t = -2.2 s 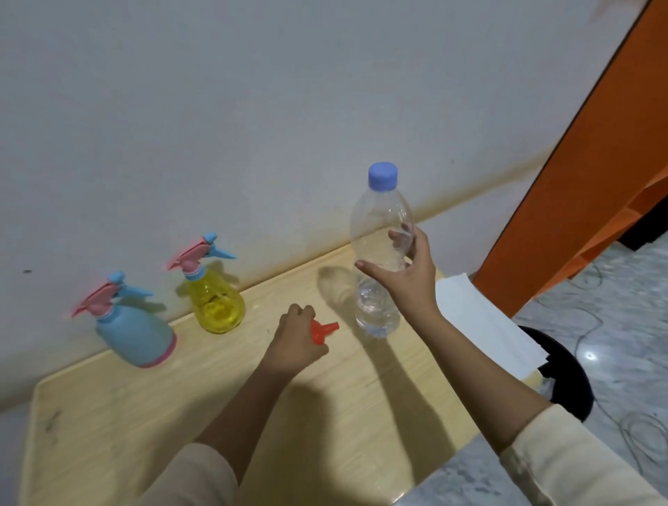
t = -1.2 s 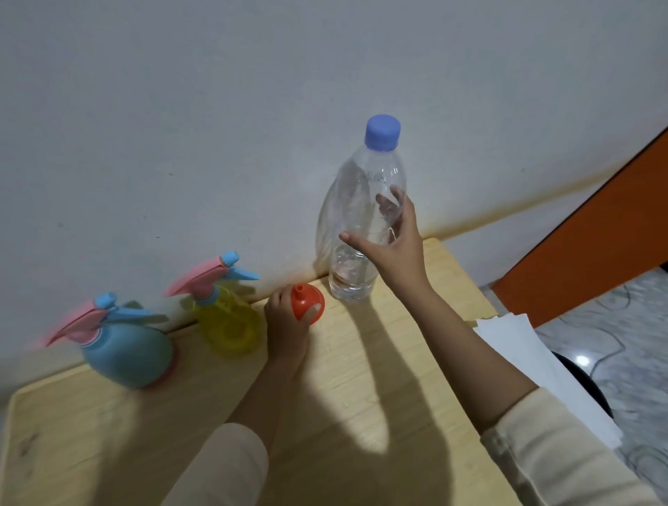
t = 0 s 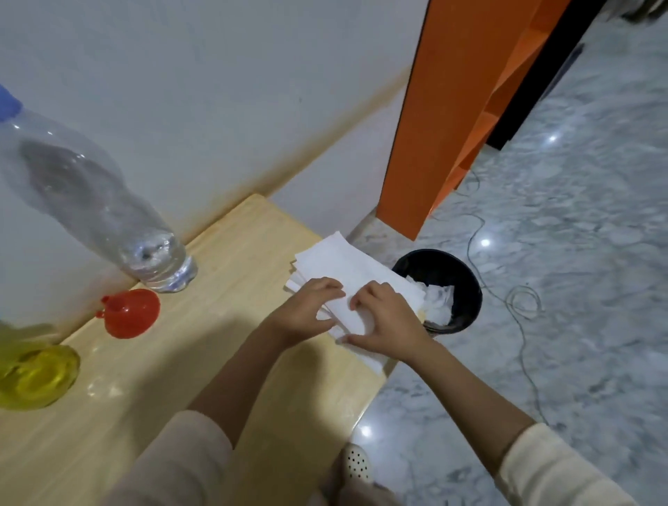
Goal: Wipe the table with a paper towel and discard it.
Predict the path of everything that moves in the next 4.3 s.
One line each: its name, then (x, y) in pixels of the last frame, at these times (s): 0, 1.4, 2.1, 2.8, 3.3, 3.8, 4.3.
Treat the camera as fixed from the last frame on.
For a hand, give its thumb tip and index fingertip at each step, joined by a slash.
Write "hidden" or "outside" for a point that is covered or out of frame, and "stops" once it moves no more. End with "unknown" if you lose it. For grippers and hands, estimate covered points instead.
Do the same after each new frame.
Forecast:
white paper towel sheet: (353, 276) (359, 211) (202, 304) (242, 378) (180, 356) (173, 353) (142, 358)
left hand: (333, 317)/(341, 290) (323, 208)/(327, 208) (176, 347)/(182, 340) outside outside stops
right hand: (340, 338)/(352, 307) (403, 205)/(396, 206) (250, 291)/(245, 293) (188, 410)/(239, 344) (120, 404)/(152, 338) (114, 399)/(144, 335) (94, 407)/(95, 352)

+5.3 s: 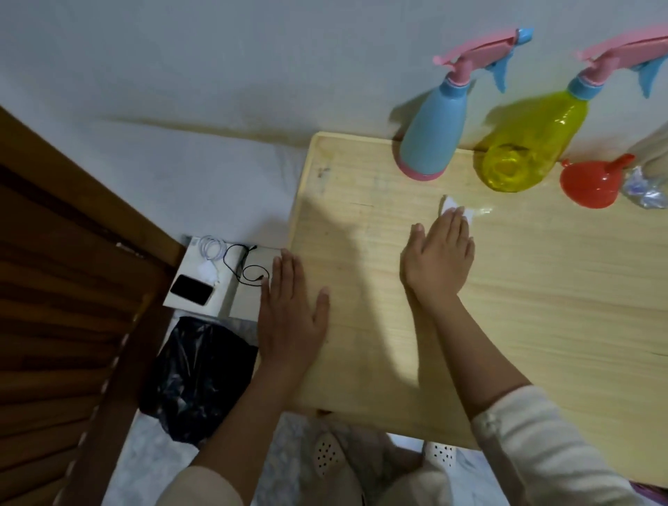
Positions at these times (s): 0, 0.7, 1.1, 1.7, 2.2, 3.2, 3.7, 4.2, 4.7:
white paper towel sheet: (452, 214) (395, 197) (378, 187) (367, 216) (353, 239) (410, 321) outside (568, 405) (547, 414)
left hand: (324, 288)/(292, 255) (325, 289)/(294, 255) (325, 290)/(296, 258) (327, 314)/(299, 278) (327, 317)/(299, 283) (357, 358)/(316, 321) (440, 368)/(393, 337) (457, 405)/(410, 343) (446, 417)/(410, 351)
right hand: (425, 226)/(458, 210) (367, 205)/(406, 187) (347, 202)/(386, 174) (342, 247)/(354, 203) (361, 255)/(356, 224) (420, 364)/(397, 329) (637, 383)/(643, 340) (511, 425)/(517, 381) (548, 433)/(527, 361)

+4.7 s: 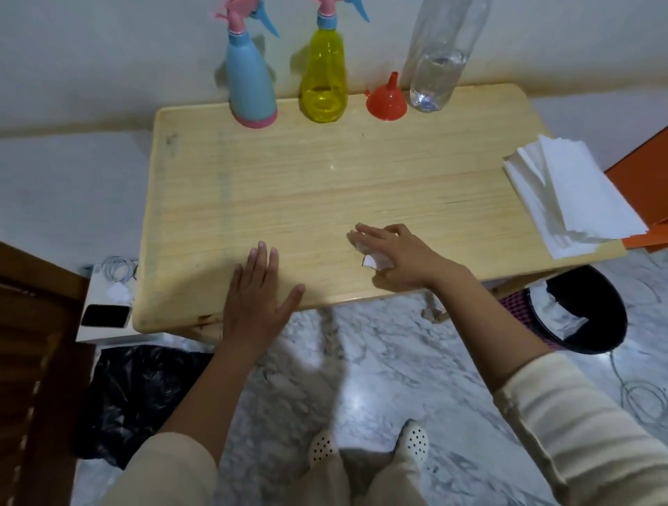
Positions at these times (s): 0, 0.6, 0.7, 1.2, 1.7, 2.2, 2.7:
white paper towel sheet: (375, 261) (362, 247) (349, 245) (235, 236) (250, 259) (308, 281) (611, 315)
left hand: (300, 285)/(271, 254) (299, 286)/(270, 249) (294, 287)/(269, 253) (202, 288)/(169, 260) (200, 293)/(168, 269) (249, 309)/(230, 288) (544, 318)/(532, 307)
right hand: (379, 274)/(352, 229) (359, 253)/(375, 227) (349, 250)/(368, 226) (238, 237)/(239, 208) (263, 272)/(235, 237) (324, 284)/(312, 272) (623, 318)/(612, 306)

